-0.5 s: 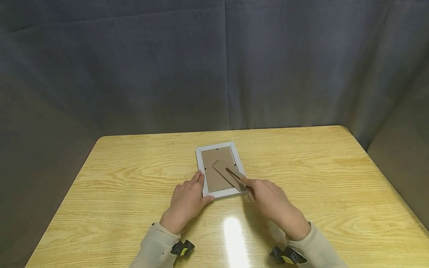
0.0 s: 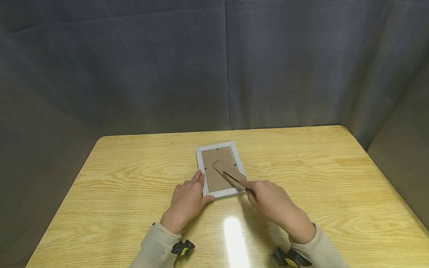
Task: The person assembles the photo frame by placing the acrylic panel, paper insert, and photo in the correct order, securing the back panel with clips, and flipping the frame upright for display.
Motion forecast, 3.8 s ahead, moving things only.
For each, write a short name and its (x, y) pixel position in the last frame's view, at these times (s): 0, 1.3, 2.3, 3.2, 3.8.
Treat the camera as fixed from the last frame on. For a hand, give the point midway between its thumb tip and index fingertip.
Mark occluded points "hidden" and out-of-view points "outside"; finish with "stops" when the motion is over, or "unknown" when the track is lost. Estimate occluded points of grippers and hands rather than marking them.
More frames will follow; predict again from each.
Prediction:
right hand: (243, 183) (244, 193) (245, 192) (245, 192) (248, 196)

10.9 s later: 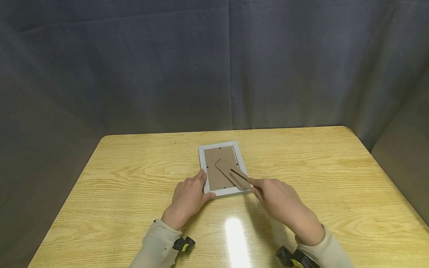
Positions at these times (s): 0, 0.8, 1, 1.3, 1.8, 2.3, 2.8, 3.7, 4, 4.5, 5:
black and yellow screwdriver: (254, 185) (263, 177) (263, 176) (267, 172) (274, 169) (279, 169) (281, 172) (284, 176) stops
right hand: (247, 181) (259, 171) (260, 170) (263, 166) (269, 166) (274, 166) (277, 169) (279, 176) (280, 176) (279, 168) (259, 167)

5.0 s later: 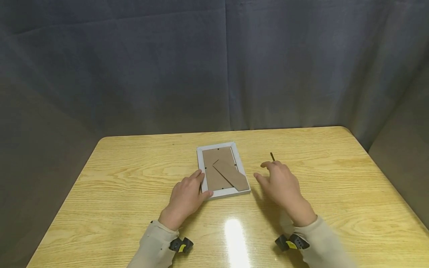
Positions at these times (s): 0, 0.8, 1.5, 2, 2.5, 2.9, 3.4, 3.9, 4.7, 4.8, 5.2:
gray photo frame with brown backing: (223, 170) (223, 170) (226, 165) (227, 161) (229, 158) (231, 155) (239, 158) (239, 158) (236, 159) stops
left hand: (209, 180) (207, 181) (213, 171) (213, 166) (218, 165) (226, 169) (236, 179) (243, 185) (226, 171) (216, 163) (210, 157)
right hand: (257, 168) (227, 187) (227, 188) (228, 179) (233, 168) (238, 163) (241, 158) (245, 155) (248, 154) stops

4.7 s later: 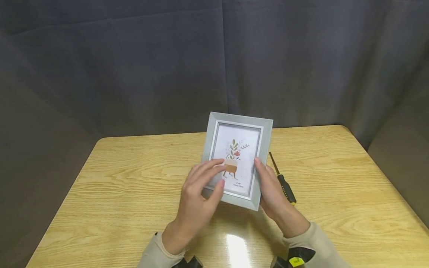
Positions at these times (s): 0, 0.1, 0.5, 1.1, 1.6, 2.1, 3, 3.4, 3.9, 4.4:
gray photo frame with brown backing: (235, 159) (235, 159) (235, 161) (236, 160) (227, 154) (223, 155) (224, 162) (225, 165) (226, 171) (226, 175)
left hand: (225, 171) (214, 163) (209, 157) (213, 162) (206, 158) (204, 158) (206, 163) (208, 167) (208, 170) (207, 171)
right hand: (247, 154) (247, 154) (249, 154) (254, 152) (250, 154) (249, 156) (247, 162) (246, 166) (246, 171) (246, 173)

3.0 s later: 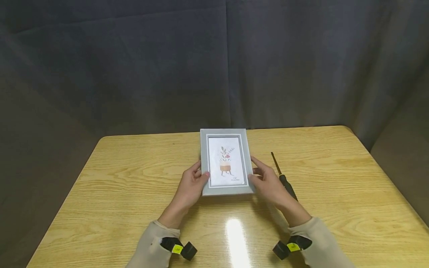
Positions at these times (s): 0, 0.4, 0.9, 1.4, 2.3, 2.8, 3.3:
gray photo frame with brown backing: (225, 162) (227, 165) (227, 170) (227, 174) (228, 176) (227, 176) hidden
left hand: (208, 163) (209, 166) (209, 170) (208, 170) (214, 171) (213, 171) unknown
right hand: (248, 162) (247, 166) (247, 171) (247, 173) stops

